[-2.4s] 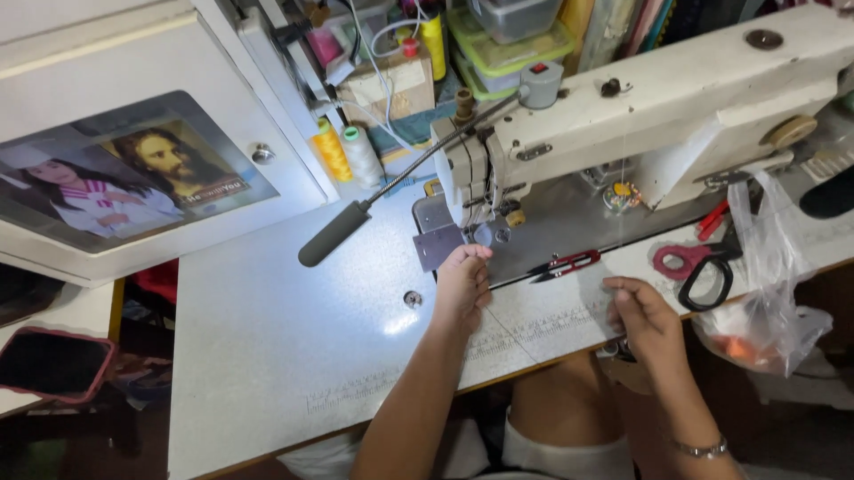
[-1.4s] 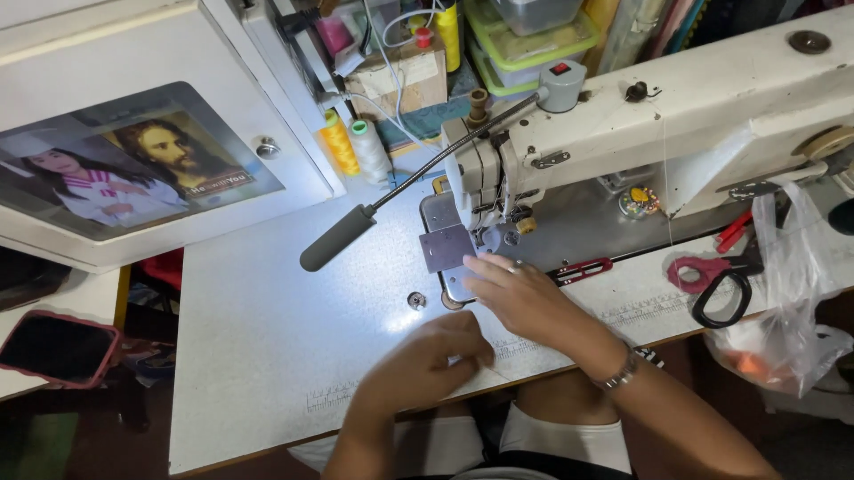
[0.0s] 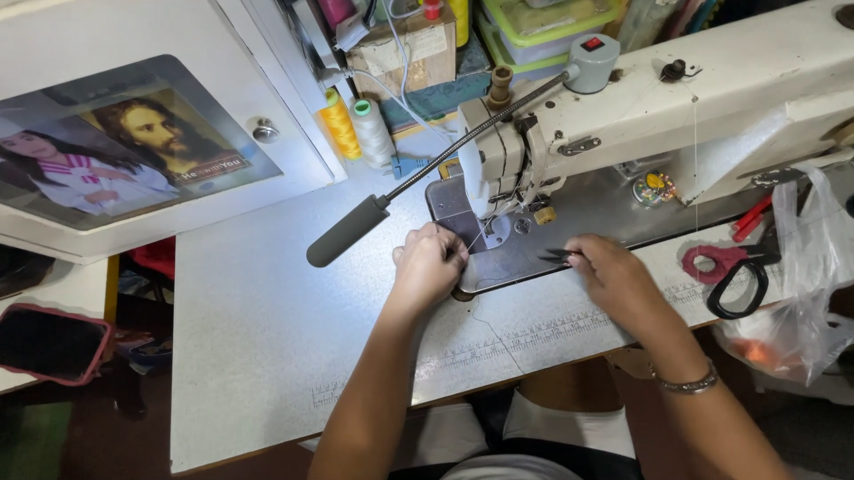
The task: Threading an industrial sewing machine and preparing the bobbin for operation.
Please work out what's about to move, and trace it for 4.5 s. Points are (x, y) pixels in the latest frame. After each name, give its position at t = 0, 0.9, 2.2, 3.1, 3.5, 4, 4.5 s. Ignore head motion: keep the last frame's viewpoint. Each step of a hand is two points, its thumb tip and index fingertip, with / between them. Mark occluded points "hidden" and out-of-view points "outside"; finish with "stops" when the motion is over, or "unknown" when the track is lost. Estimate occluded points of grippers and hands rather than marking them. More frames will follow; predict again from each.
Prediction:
red and black thread snips: (571, 257) (509, 240) (599, 222) stops
dark thread strand: (486, 323) (488, 321) (505, 338) (449, 322) (499, 354) (498, 339) hidden
left hand: (465, 256)/(463, 260) (461, 262)/(460, 266) (485, 364)/(485, 371) (426, 311)/(410, 276) (408, 327)/(419, 262) (384, 284)/(383, 271) (344, 261)/(349, 250)
right hand: (571, 262)/(563, 253) (493, 249)/(515, 249) (518, 383)/(507, 381) (477, 399)/(463, 342) (452, 302)/(467, 251) (411, 231)/(435, 189) (419, 347)/(408, 298)

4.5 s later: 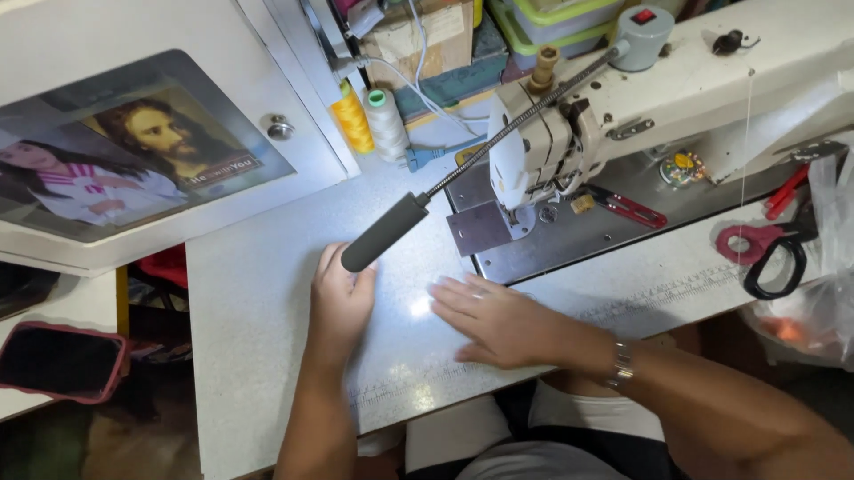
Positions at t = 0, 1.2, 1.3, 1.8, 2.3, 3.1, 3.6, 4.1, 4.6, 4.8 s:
gray gooseneck lamp: (414, 205) (414, 205) (414, 205) (414, 205) (407, 224) (411, 224) (423, 225) stops
left hand: (367, 266)/(372, 255) (429, 287)/(425, 270) (429, 287)/(426, 270) (431, 292)/(428, 267) (405, 266)/(336, 225) (405, 260)/(377, 224) (427, 253)/(428, 243) (498, 230)/(498, 222) (504, 231)/(503, 226) (508, 230)/(505, 225)
right hand: (452, 352)/(435, 300) outside outside (806, 319)/(815, 306) unknown

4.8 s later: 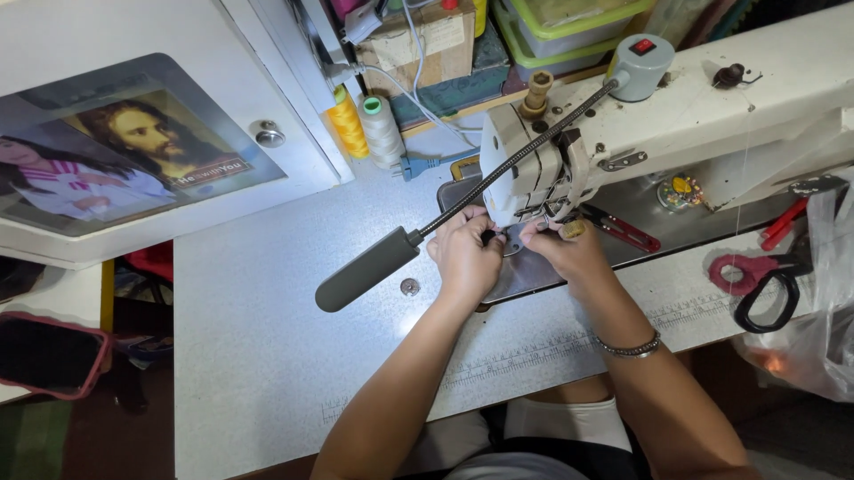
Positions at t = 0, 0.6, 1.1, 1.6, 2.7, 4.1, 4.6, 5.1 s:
white thread strand: (512, 229) (516, 230) (516, 234) (528, 233) (515, 234) (491, 233) (509, 246) (512, 274)
left hand: (500, 242)/(498, 237) (506, 247)/(506, 241) (498, 244)/(498, 240) (525, 250)/(523, 242) (499, 257)/(509, 262) (480, 250)/(479, 252) (547, 303)/(551, 298) (557, 323)/(565, 318)
right hand: (520, 240)/(524, 234) (521, 248)/(523, 242) (522, 225)/(540, 229) (521, 257)/(519, 268) (521, 261)/(505, 236) (518, 232)/(515, 223) (528, 314)/(530, 316) (590, 324)/(572, 315)

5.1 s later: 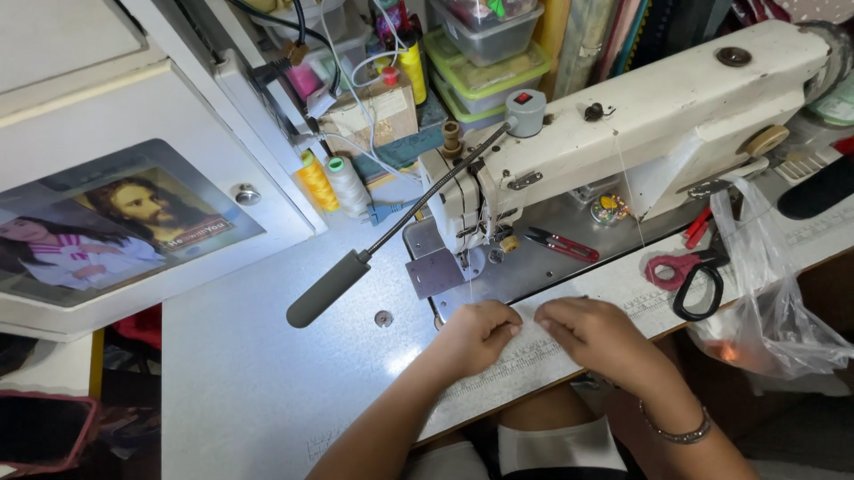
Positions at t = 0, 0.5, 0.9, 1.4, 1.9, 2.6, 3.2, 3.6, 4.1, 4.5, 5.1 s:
gray gooseneck lamp: (359, 261) (359, 261) (359, 261) (359, 261) (359, 261) (359, 261) (372, 266) (374, 274) (388, 272) stops
white thread strand: (472, 291) (518, 300) (517, 301) (515, 306) (471, 275) (467, 257) (473, 265) (476, 270) (481, 276) (499, 294) (464, 279)
left hand: (517, 329)/(523, 324) (512, 311)/(514, 306) (503, 311)/(510, 311) (521, 309)/(527, 300) (507, 299)/(513, 301) (473, 297)/(485, 280) (466, 297)/(472, 288) (474, 291)/(476, 287) (492, 289)/(492, 292) (500, 300)/(499, 300) (435, 288)/(435, 287)
right hand: (545, 326)/(531, 321) (538, 306)/(528, 305) (542, 302)/(534, 303) (528, 304)/(526, 314) (556, 273)/(551, 252) (442, 359)/(435, 332) (316, 318)/(327, 294) (317, 354)/(304, 311) (495, 297)/(494, 281) (507, 294)/(509, 297) (575, 261)/(564, 252)

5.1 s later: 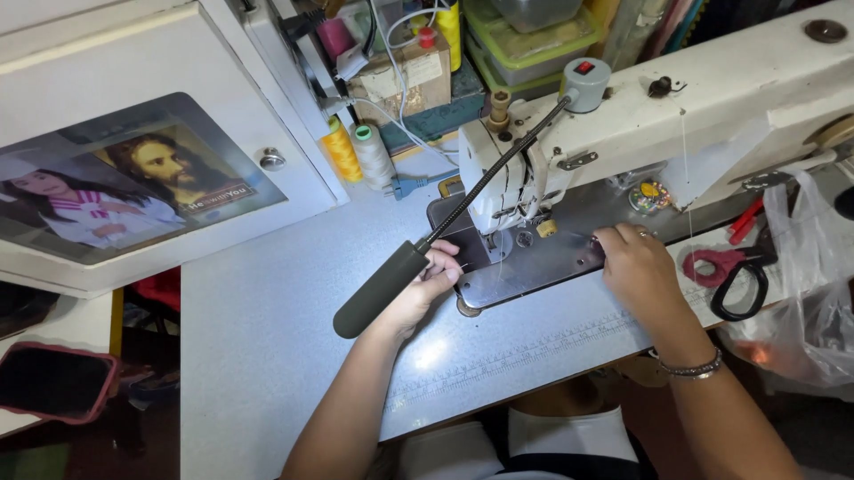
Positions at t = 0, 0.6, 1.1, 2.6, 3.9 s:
red and black thread snips: (596, 244) (501, 283) (503, 287) (607, 265) (607, 265)
left hand: (458, 271)/(457, 270) (474, 286)/(474, 282) (476, 291)/(476, 287) (457, 232)/(454, 232) (460, 244)/(470, 244)
right hand: (606, 252)/(594, 242) (497, 289)/(498, 293) (496, 285)/(499, 299) (482, 372)/(462, 309) (537, 420)/(512, 342)

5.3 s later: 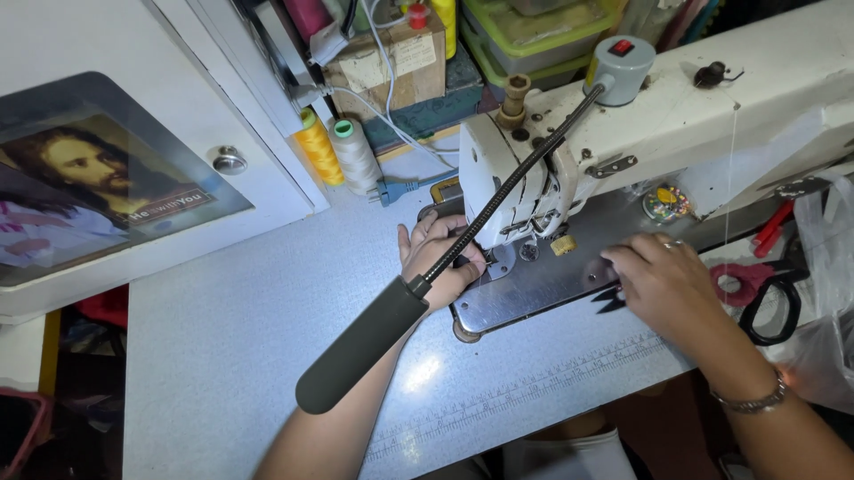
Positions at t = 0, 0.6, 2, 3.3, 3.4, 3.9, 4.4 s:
right hand: (624, 273)/(602, 255) (498, 275)/(496, 275) (486, 254)/(504, 254) (493, 255)/(505, 254) (492, 254)/(505, 252) (494, 255)/(508, 253) (500, 249)/(509, 252)

